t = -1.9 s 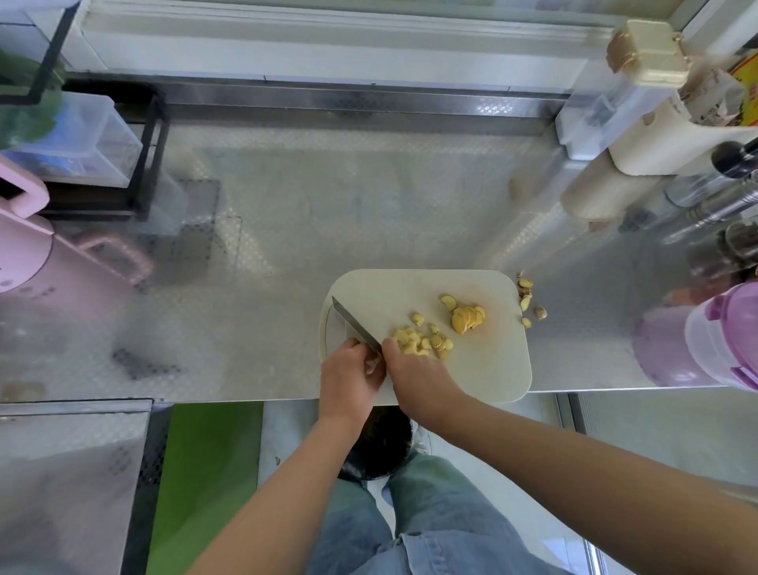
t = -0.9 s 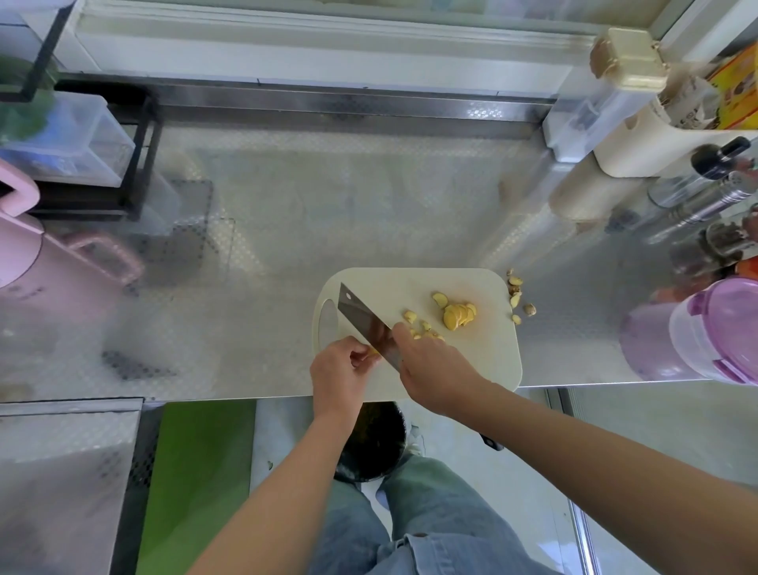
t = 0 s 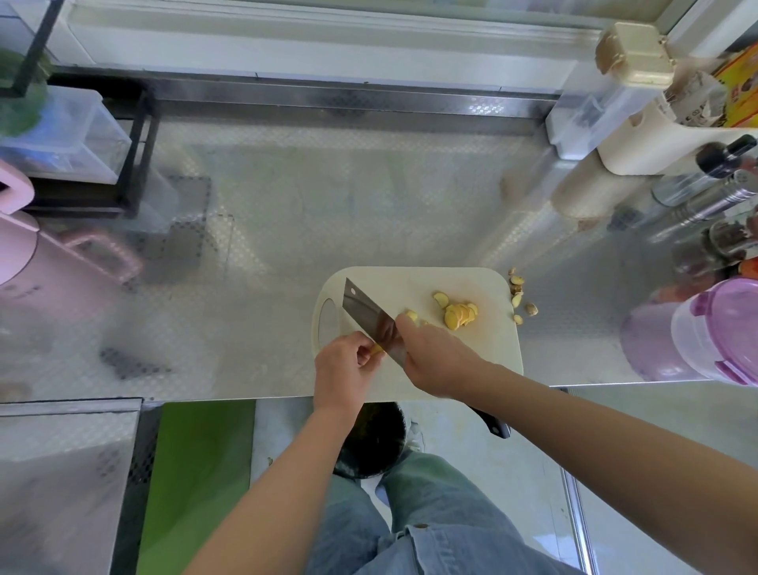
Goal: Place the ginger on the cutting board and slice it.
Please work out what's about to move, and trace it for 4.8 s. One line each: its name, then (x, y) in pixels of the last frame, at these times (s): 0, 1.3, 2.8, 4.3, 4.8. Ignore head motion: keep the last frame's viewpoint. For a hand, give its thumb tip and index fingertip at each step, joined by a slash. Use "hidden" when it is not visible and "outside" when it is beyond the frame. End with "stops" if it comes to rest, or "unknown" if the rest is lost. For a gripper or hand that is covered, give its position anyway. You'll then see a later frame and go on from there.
cleaver with black handle: (386, 334) (372, 323) (381, 331) (418, 328) (420, 331)
small ginger chunk: (375, 350) (373, 344) (380, 335) stops
left hand: (383, 351)/(376, 353) (378, 347)/(372, 347) (372, 295)/(375, 285) (355, 319)/(355, 312) (372, 340)/(369, 334)
right hand: (410, 347)/(405, 336) (404, 337)/(392, 326) (406, 346)/(391, 332) (427, 335)/(432, 326) (429, 340)/(433, 331)

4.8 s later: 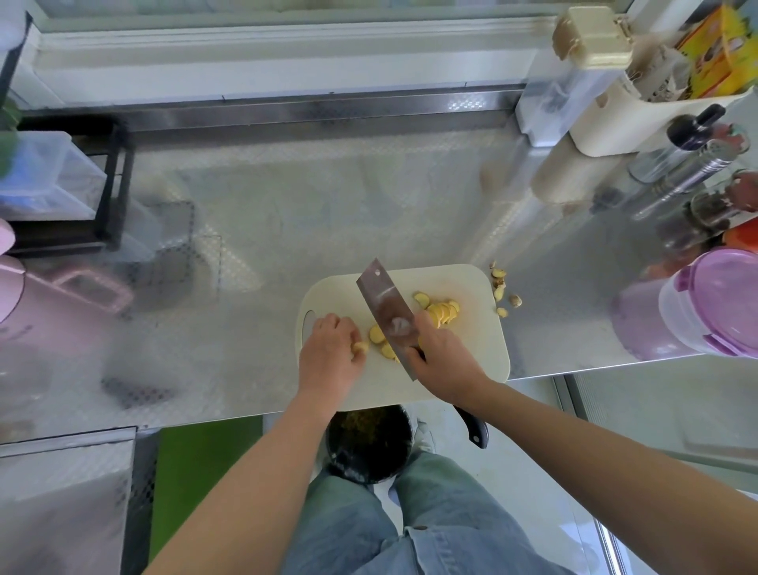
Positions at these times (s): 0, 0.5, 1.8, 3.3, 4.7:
cleaver with black handle: (402, 334) (372, 344) (378, 339) (383, 345) (379, 340)
left hand: (358, 348)/(354, 341) (354, 342)/(356, 345) (358, 332)/(366, 340) (372, 352)/(365, 349) (370, 351)/(365, 350)
right hand: (411, 342)/(415, 333) (394, 362)/(389, 349) (405, 356)/(392, 334) (404, 356)/(399, 338) (402, 355)/(393, 337)

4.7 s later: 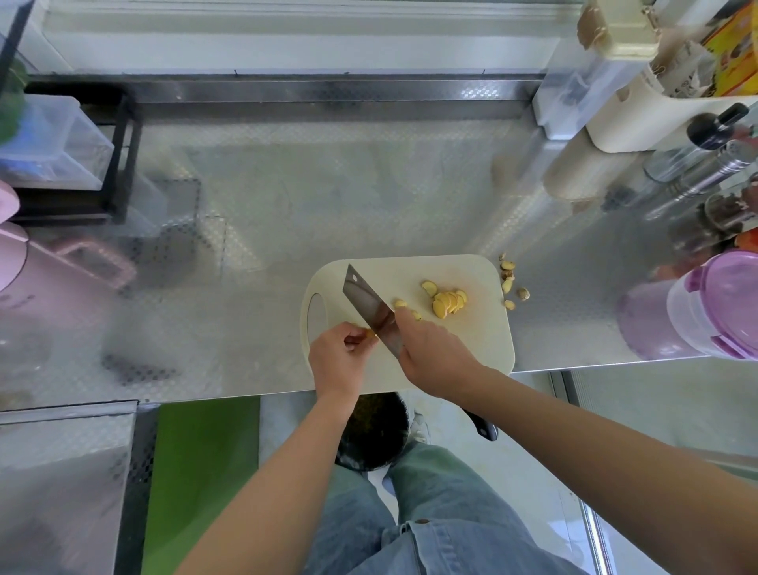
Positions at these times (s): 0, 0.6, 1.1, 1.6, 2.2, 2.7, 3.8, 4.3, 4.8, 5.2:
cleaver with black handle: (386, 325) (377, 314) (385, 323) (384, 327) (369, 318) (384, 305) (427, 294) (428, 293) (430, 294) (432, 298)
small ginger chunk: (371, 334) (369, 332) (371, 334) (369, 332) (367, 332) (349, 309) (367, 314) (367, 311) (357, 305) (347, 297)
left hand: (376, 336)/(370, 336) (374, 336)/(369, 334) (374, 337)/(370, 335) (372, 335)/(369, 335) (365, 327)/(363, 330) (345, 311)/(345, 318) (364, 309)/(357, 311) (363, 303)/(374, 298) (351, 300)/(352, 294) (344, 291)/(335, 274)
right hand: (408, 341)/(400, 323) (389, 331)/(392, 322) (397, 341)/(398, 331) (406, 348)/(398, 329) (392, 338)/(384, 329) (393, 321)/(398, 315) (431, 304)/(437, 299) (430, 301)/(439, 297) (433, 301)/(438, 296) (436, 307)/(441, 302)

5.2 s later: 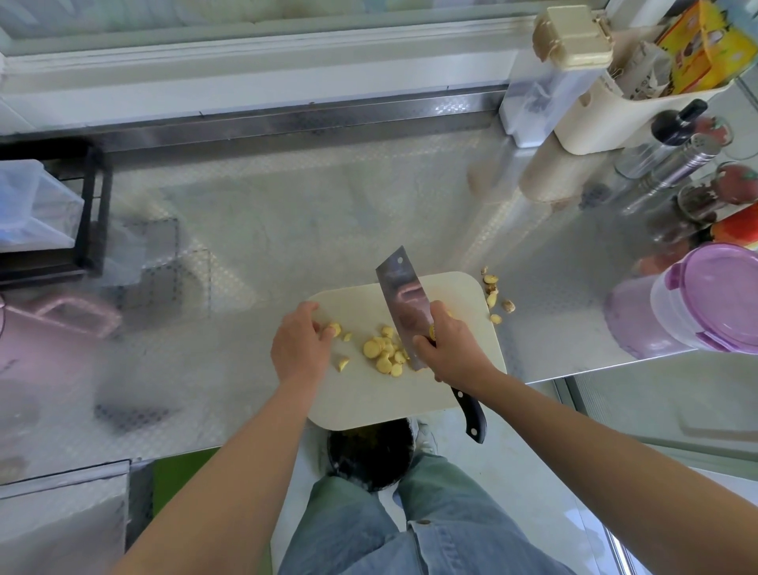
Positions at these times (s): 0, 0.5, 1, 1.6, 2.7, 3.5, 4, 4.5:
cleaver with black handle: (416, 325) (418, 327) (410, 325) (406, 322) (406, 328) (409, 316) (409, 313) (434, 306)
left hand: (329, 324)/(319, 307) (342, 340)/(344, 338) (329, 325)/(329, 325) (328, 321)/(328, 320) (335, 322)/(331, 325) (339, 322)/(325, 311) (330, 328)/(335, 314) (377, 352)/(383, 332)
right hand: (421, 334)/(426, 329) (424, 331)/(424, 330) (416, 331)/(418, 327) (411, 328)/(414, 324) (411, 333)/(416, 328) (414, 322)/(415, 317) (415, 319)/(417, 316) (436, 312)/(439, 305)

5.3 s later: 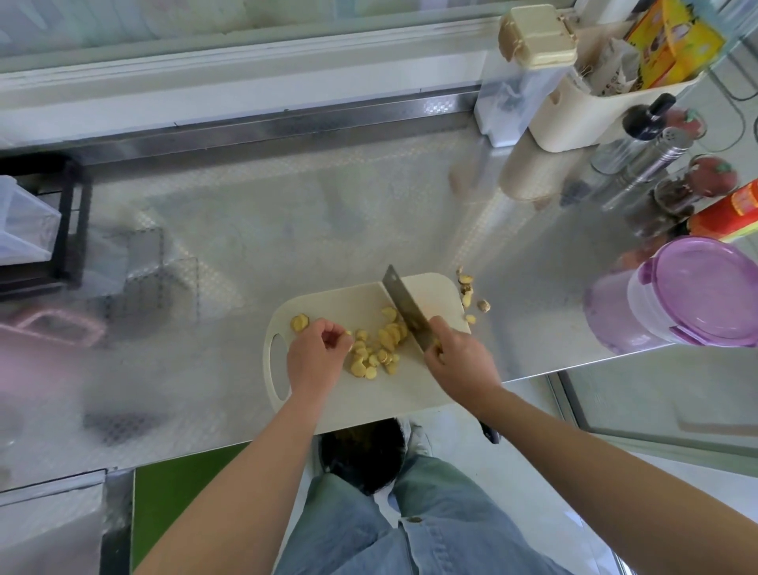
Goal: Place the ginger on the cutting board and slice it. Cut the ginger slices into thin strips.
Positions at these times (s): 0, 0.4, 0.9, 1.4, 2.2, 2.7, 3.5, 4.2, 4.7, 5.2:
cleaver with black handle: (419, 328) (409, 326) (430, 298) (428, 308) (424, 290) stops
pile of ginger slices: (394, 332) (368, 352) stops
round ginger slice: hidden hidden (348, 345) (350, 341) (320, 364) (326, 360) (323, 308) hidden hidden (321, 313)
round ginger slice: hidden hidden hidden hidden (365, 351) (375, 339) (379, 312) (372, 317) (347, 313) (344, 312)
left hand: (350, 336)/(346, 335) (340, 341)/(335, 341) (347, 334)/(340, 336) (351, 333)/(343, 335) (321, 370)/(319, 352) (328, 360)/(315, 354) (324, 312)/(323, 306) (352, 320)/(353, 316) (319, 325)/(328, 306) (331, 327)/(328, 330)
right hand: (435, 344)/(435, 339) (428, 337)/(423, 331) (444, 307)/(439, 307) (444, 331)/(450, 303) (367, 351)/(357, 336) (363, 342)/(363, 336) (383, 309)/(385, 307) (380, 313)/(382, 310) (351, 307)/(346, 305) (370, 307)/(363, 295)

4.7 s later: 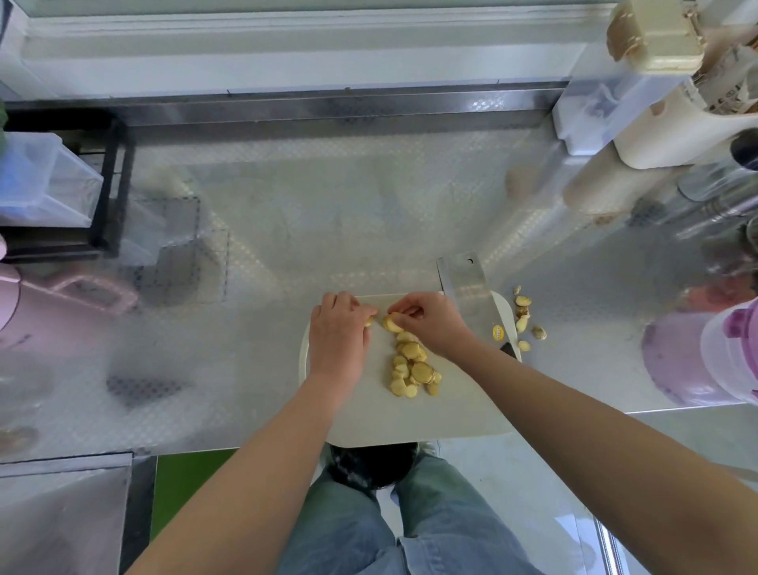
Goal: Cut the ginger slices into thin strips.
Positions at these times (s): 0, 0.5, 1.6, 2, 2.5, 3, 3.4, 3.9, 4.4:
round ginger slice: hidden hidden (422, 378) (431, 366) (427, 354) (412, 316) stops
left hand: (361, 332)/(373, 313) (375, 337)/(371, 340) (392, 381)/(390, 366) (389, 385)/(389, 370) (371, 375)/(382, 369) (377, 334)/(385, 315) (381, 338)/(391, 317) (388, 335)/(393, 314) (381, 345)/(383, 329)
right hand: (397, 318)/(391, 314) (418, 320)/(410, 305) (423, 378)/(426, 371) (429, 357)/(435, 353) (432, 346)/(433, 341) (420, 309)/(420, 304) (406, 350)/(409, 342) (413, 310)/(415, 305) (415, 350)/(418, 342)

